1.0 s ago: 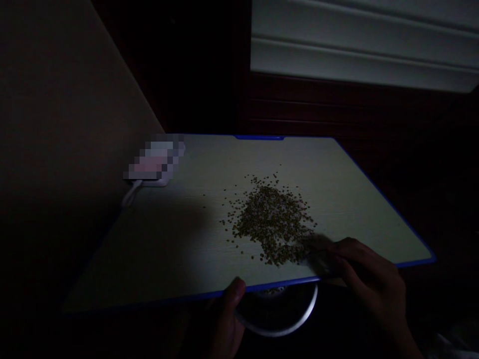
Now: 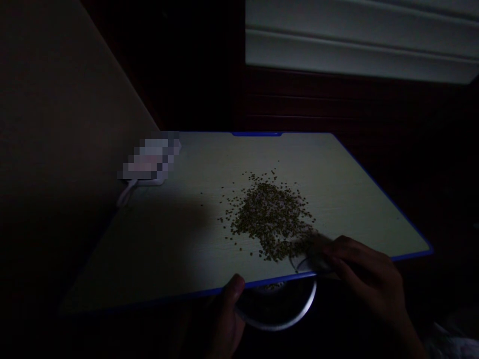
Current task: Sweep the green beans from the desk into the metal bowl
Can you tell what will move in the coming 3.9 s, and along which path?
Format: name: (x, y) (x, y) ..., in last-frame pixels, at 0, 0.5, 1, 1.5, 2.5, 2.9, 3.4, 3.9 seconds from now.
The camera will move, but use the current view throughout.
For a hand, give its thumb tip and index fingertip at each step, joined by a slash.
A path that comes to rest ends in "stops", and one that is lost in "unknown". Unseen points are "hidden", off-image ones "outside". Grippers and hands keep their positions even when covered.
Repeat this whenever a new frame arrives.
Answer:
small clear plastic scraper: (313, 257) (310, 260) (320, 249) (321, 249) (323, 257) (323, 257) (321, 257) (315, 260)
left hand: (231, 274)/(238, 275) (228, 276)/(233, 270) (234, 276)/(240, 277) (230, 275)/(238, 281) (234, 275)/(237, 267) (237, 274)/(238, 259) stops
right hand: (330, 262)/(324, 258) (328, 265)/(322, 261) (335, 251)/(330, 245) (335, 253)/(331, 249) (342, 261)/(340, 259) (339, 260)/(335, 257) (338, 261)/(333, 257) (339, 268)/(330, 262)

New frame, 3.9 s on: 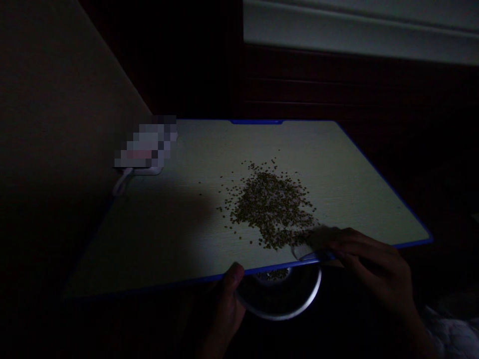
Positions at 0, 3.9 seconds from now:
small clear plastic scraper: (314, 248) (325, 241)
left hand: (232, 261)/(235, 249) (232, 264)/(238, 261)
right hand: (338, 256)/(330, 250) (342, 247)/(338, 243)

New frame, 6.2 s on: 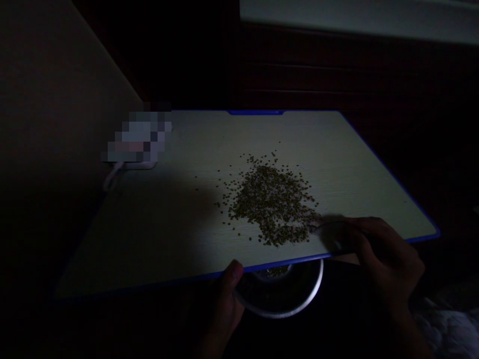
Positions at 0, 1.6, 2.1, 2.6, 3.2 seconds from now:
right hand: (349, 232)/(348, 229) (347, 243)/(346, 241) (350, 241)/(350, 239) (346, 244)/(345, 240) (345, 245)/(344, 241)

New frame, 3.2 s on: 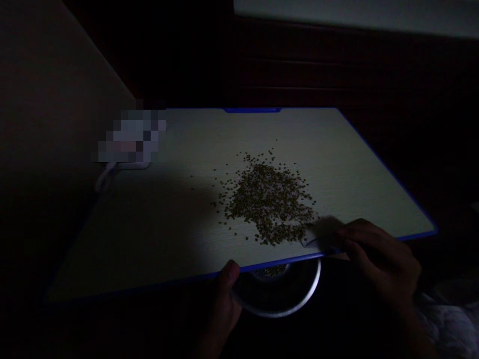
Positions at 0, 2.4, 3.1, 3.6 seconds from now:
right hand: (343, 243)/(341, 240) (344, 246)/(341, 243) (344, 247)/(341, 244) (344, 235)/(341, 227)

